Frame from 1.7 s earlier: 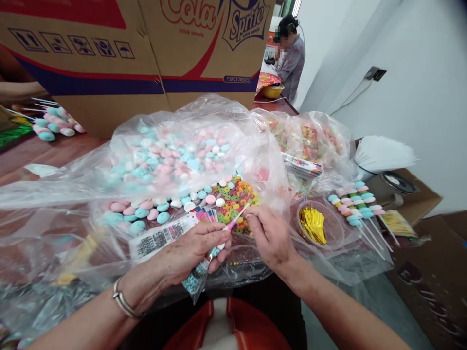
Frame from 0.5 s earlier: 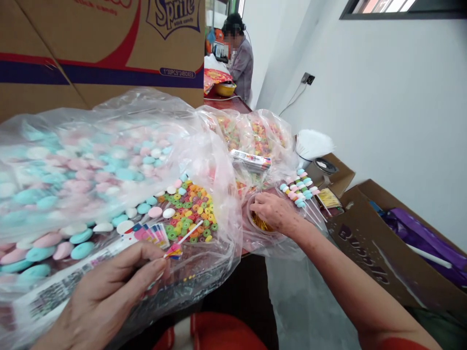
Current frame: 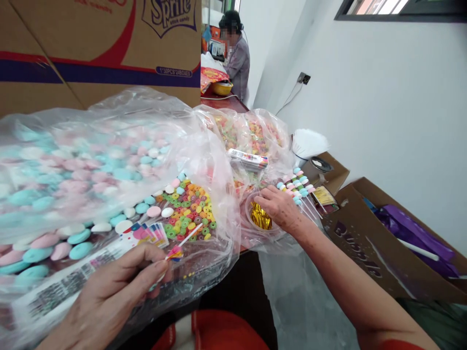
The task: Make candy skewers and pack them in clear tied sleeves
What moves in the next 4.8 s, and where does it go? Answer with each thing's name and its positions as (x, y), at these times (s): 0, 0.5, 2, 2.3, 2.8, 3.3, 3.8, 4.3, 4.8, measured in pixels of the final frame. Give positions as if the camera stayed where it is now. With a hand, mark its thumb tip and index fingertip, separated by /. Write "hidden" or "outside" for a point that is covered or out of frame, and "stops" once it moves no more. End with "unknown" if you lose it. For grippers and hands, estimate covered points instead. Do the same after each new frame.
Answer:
candy skewer in clear sleeve: (152, 284) (161, 308) (134, 332) (137, 330) (173, 241) (166, 232) (171, 216) (141, 197) hidden
gold twist tie: (255, 198) (223, 216) hidden hidden hidden hidden (176, 202) (140, 237) hidden
left hand: (173, 260)/(166, 279) (179, 275)/(175, 290) (180, 292)/(183, 290) (180, 290)/(190, 287) (165, 234)/(173, 236) (159, 227)/(165, 234) (176, 237)/(175, 229) (75, 225)/(135, 258) unknown
right hand: (258, 202)/(257, 206) (229, 217)/(227, 221) (174, 291)/(174, 285) (181, 286)/(184, 282) (182, 223)/(176, 232) (171, 224)/(170, 229) (184, 203)/(181, 213) (152, 233)/(148, 245) (128, 282)/(132, 294)

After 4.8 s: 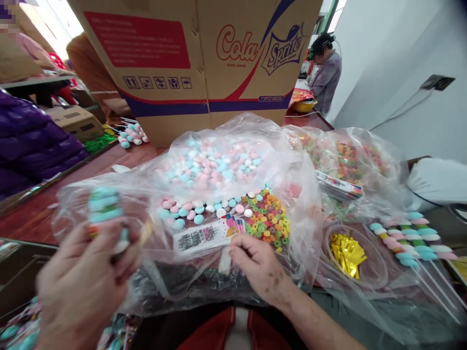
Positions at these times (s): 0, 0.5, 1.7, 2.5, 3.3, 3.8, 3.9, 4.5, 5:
blue and pink candy skewer: hidden hidden hidden (430, 235) (418, 245) (312, 234) (304, 233) (307, 231) (298, 240)
clear printed sleeve: (209, 234) (209, 234) (222, 230) (254, 229) (240, 232) (233, 234) (230, 234) (233, 234) (234, 236)
right hand: (233, 250)/(233, 260) (244, 250)/(246, 262) (257, 227)/(254, 234) (293, 233)/(295, 251) outside/(461, 297) (370, 264)/(356, 252) (361, 260)/(348, 247) (367, 256)/(350, 243) (354, 263)/(338, 251)

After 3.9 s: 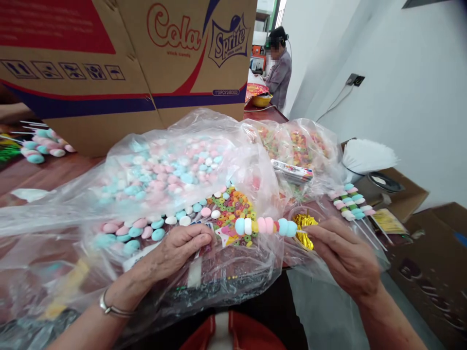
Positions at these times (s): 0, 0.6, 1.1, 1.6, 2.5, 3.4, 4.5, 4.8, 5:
blue and pink candy skewer: (266, 227) (267, 224) (259, 236) (250, 240) (230, 251) (218, 276) (215, 252) (202, 268) (199, 281)
clear printed sleeve: (186, 251) (190, 250) (192, 251) (194, 256) (199, 269) (213, 279) (212, 255) (200, 271) (198, 284)
left hand: (212, 236)/(210, 257) (213, 235)/(207, 257) (214, 236)/(207, 259) (216, 241)/(207, 258) (228, 270)/(231, 253) (249, 263)/(246, 255) (224, 223)/(222, 229) (224, 241)/(221, 246) (222, 247)/(228, 271)
right hand: (313, 238)/(302, 231) (316, 234)/(302, 227) (308, 243)/(294, 237) (292, 239)/(285, 244) (274, 242)/(278, 254) (241, 249)/(249, 254) (222, 233)/(225, 235) (221, 247)/(219, 229) (225, 245)/(222, 251)

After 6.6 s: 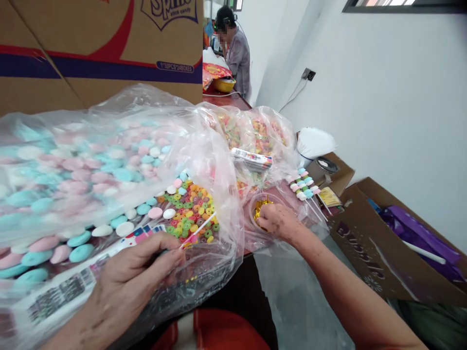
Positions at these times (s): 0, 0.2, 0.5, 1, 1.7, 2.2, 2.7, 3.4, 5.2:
blue and pink candy skewer: (159, 272) (159, 276) (160, 280) (164, 285) (164, 286) (179, 284) (167, 273) (131, 327) hidden
clear printed sleeve: (158, 274) (157, 278) (159, 282) (162, 289) (162, 289) (177, 288) (165, 279) (126, 332) hidden
gold twist tie: hidden hidden hidden hidden (269, 201) (214, 229) (182, 244) hidden hidden
left hand: (184, 251)/(182, 266) (185, 253)/(180, 269) (187, 249)/(179, 266) (189, 253)/(183, 269) (190, 254)/(184, 270) (197, 252)/(192, 263) (181, 244)/(173, 254) (175, 304)/(187, 296) outside
right hand: (262, 217)/(264, 222) (263, 217)/(264, 220) (269, 208)/(267, 214) (264, 214)/(264, 218) (273, 206)/(270, 212) (219, 222)/(217, 228) (189, 244)/(189, 258) (181, 299)/(181, 295) (159, 275)/(160, 290)

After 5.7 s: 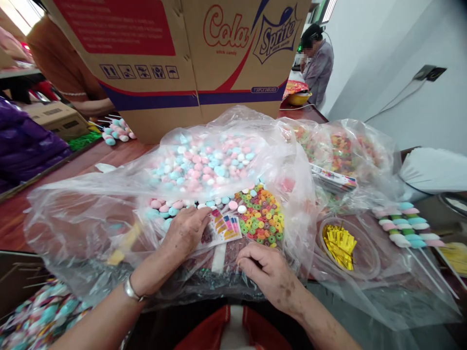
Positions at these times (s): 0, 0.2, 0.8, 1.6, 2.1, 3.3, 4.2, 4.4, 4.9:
white, pink and green candy skewer: hidden hidden hidden (431, 224) (393, 226) (305, 234) (290, 248) (283, 243) (275, 253)
clear printed sleeve: (208, 231) (209, 231) (225, 231) (240, 230) (232, 230) (234, 234) (234, 247) (233, 249) (230, 265)
left hand: (207, 216)/(211, 213) (214, 216)/(219, 218) (242, 225)/(231, 240) (255, 235)/(255, 241) (254, 234)/(255, 240) (253, 233)/(253, 247) (255, 243)/(247, 250) (258, 256)/(255, 258) (256, 282)/(246, 273)
right hand: (243, 259)/(240, 272) (248, 238)/(243, 219) (262, 223)/(266, 240) (322, 224)/(317, 220) (436, 264)/(422, 265) (368, 255)/(354, 247) (343, 248)/(331, 249) (336, 242)/(326, 244) (324, 241)/(315, 247)

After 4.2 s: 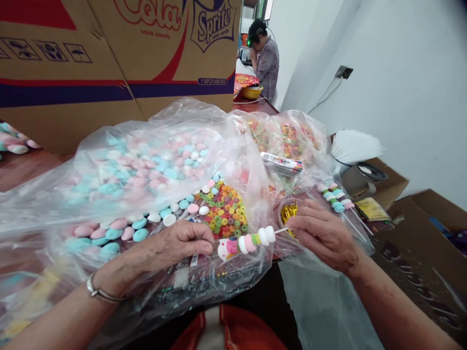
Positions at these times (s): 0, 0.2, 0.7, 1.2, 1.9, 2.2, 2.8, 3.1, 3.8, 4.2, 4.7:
white, pink and green candy skewer: (247, 243) (240, 240) (231, 254) (214, 294) (197, 295) (194, 269) (172, 296) (177, 292) (212, 275) (205, 259) (208, 266)
clear printed sleeve: (190, 261) (187, 263) (184, 282) (209, 292) (199, 294) (198, 270) (178, 296) (183, 293) (208, 279) (200, 263) (205, 271)
left hand: (215, 248)/(209, 257) (218, 260)/(218, 263) (216, 290)/(208, 282) (240, 298)/(236, 283) (224, 229)/(228, 253) (212, 216)/(214, 235) (210, 250)/(214, 272) (212, 252)/(217, 274) unknown
right hand: (292, 229)/(284, 233) (286, 226)/(279, 229) (277, 228)/(270, 235) (253, 247)/(253, 253) (230, 235)/(218, 217) (209, 245)/(216, 220) (213, 249)/(206, 250) (221, 239)/(213, 247) (228, 265)/(241, 272) (300, 214)/(300, 219) (300, 204)/(295, 206)

